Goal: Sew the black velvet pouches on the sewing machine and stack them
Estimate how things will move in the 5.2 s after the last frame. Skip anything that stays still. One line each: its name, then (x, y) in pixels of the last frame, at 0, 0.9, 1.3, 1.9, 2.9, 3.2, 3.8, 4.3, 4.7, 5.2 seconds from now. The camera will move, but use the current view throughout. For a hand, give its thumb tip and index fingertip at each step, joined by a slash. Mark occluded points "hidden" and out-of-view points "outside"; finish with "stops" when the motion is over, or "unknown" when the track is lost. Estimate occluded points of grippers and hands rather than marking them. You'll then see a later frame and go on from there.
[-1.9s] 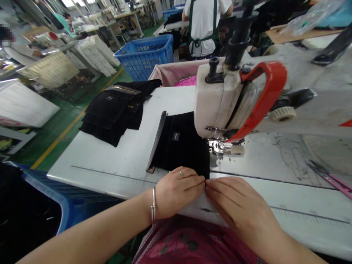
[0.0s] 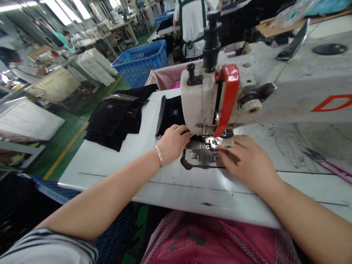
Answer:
black velvet zipper pouch: (174, 117) (177, 186) (175, 172) (173, 174) (168, 143) (170, 137) (171, 137) (169, 131) (168, 128) (166, 128)
left hand: (191, 141)/(195, 138) (189, 162)/(207, 156) (214, 219)/(215, 188) (218, 220)/(216, 192) (205, 170)/(205, 158) (198, 165)/(202, 155) (201, 161)/(204, 162) (203, 152)/(206, 153) (203, 145)/(204, 146) (202, 145)/(203, 145)
right hand: (220, 154)/(217, 151) (217, 164)/(208, 161) (228, 195)/(234, 210) unknown

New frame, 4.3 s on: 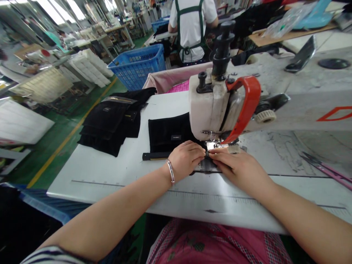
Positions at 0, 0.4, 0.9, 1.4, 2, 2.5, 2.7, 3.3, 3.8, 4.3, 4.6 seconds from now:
black velvet zipper pouch: (172, 136) (171, 134) (168, 134) (164, 135) (161, 138) (92, 171) (56, 188) outside stops
black velvet zipper pouch: (109, 114) (109, 114) (109, 114) (109, 114) (109, 114) (109, 114) (109, 114) (97, 119) (106, 150) (140, 196) outside
left hand: (205, 157)/(208, 157) (204, 149)/(206, 151) (203, 149)/(205, 149) (200, 148)/(202, 148) (192, 158)/(194, 145) unknown
right hand: (216, 163)/(210, 158) (217, 160)/(209, 152) (218, 160)/(208, 152) (215, 159)/(210, 156) (217, 159)/(209, 152) (223, 158)/(214, 155) (226, 161)/(216, 158) (215, 181)/(208, 171) (212, 185)/(205, 175) (197, 202)/(202, 200) (204, 231)/(201, 222)

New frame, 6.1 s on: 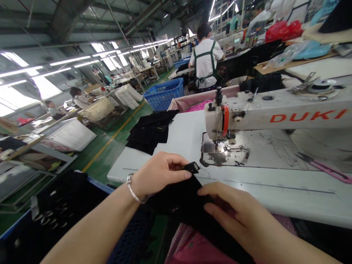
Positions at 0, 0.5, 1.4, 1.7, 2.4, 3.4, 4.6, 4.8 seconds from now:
black velvet zipper pouch: (184, 202) (191, 157) (196, 157) (195, 156) (197, 155) (198, 156) (192, 136) (192, 132)
left hand: (193, 176)/(195, 174) (212, 141)/(212, 138) (214, 153)/(220, 149) (214, 154)/(219, 150) (209, 170)/(214, 165) (219, 187)/(226, 185) (213, 154)/(218, 156) (214, 148)/(217, 150)
right hand: (212, 204)/(204, 200) (219, 159)/(211, 156) (223, 165)/(216, 161) (222, 166)/(214, 162) (226, 185)/(228, 178) (232, 194)/(228, 194) (224, 165)/(219, 160) (223, 162)/(219, 157)

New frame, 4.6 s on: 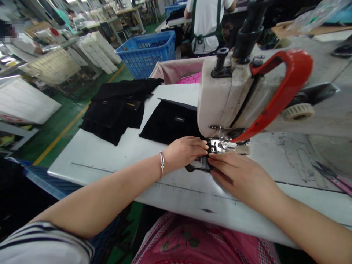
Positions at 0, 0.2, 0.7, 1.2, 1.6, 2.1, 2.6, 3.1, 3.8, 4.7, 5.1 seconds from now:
black velvet zipper pouch: (173, 126) (174, 119) (175, 116) (177, 158) (180, 200) (182, 200) (184, 193) (180, 189) (175, 180) (182, 193) (181, 190)
left hand: (202, 153)/(208, 155) (204, 144)/(208, 146) (203, 140)/(206, 142) unknown
right hand: (214, 171)/(209, 162) (214, 167)/(209, 157) (214, 166)/(208, 159) (229, 158)/(226, 154) (224, 157)/(223, 153) (214, 178)/(205, 170) (233, 221)/(243, 242) (206, 241)/(195, 226) (202, 177)/(194, 173) (208, 258)/(199, 249) (206, 261)/(204, 263)

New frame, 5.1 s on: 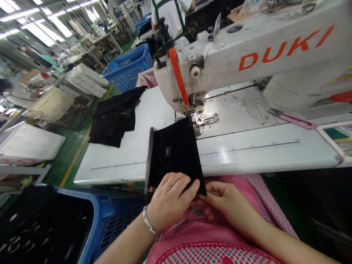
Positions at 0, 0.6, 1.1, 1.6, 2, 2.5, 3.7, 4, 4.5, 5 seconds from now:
black velvet zipper pouch: (175, 157) (176, 156) (174, 154) (175, 156) (172, 144) (171, 131) (164, 105) (164, 105) (156, 129) (165, 152)
left hand: (192, 192)/(199, 183) (198, 196)/(203, 189) (196, 184)/(202, 173) (193, 155)/(197, 140) (199, 170)/(202, 164) (193, 161)/(198, 157) (186, 122)/(191, 123) (186, 122)/(190, 124) (183, 132)/(189, 126) (183, 132)/(190, 126)
right hand: (199, 192)/(202, 200) (200, 196)/(205, 206) (212, 196)/(201, 193) (211, 190)/(200, 193) (206, 178)/(198, 178) (206, 159)/(196, 158) (202, 135)/(195, 131) (202, 133)/(196, 131) (203, 131)/(198, 129) (207, 124)/(207, 124)

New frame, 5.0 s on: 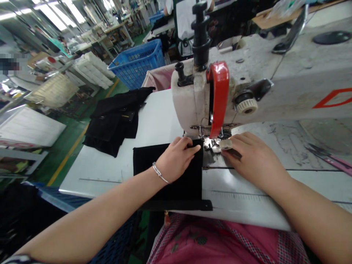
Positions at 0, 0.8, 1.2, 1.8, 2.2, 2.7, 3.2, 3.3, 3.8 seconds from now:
black velvet zipper pouch: (168, 177) (172, 174) (175, 178) (172, 161) (170, 142) (168, 134) (172, 135) (171, 134) (170, 130)
left hand: (192, 155)/(201, 147) (211, 199)/(213, 177) (217, 221)/(217, 196) (209, 194)/(209, 180) (203, 170)/(205, 161) (198, 159)/(201, 153) (203, 158)/(206, 158) (204, 158)/(205, 158) (203, 150)/(203, 150)
right hand: (224, 150)/(223, 149) (223, 201)/(225, 205) (228, 202)/(230, 199) (226, 184)/(209, 177) (220, 167)/(206, 158) (221, 156)/(215, 150) (214, 163)/(209, 159) (214, 163)/(209, 160) (214, 156)/(208, 152)

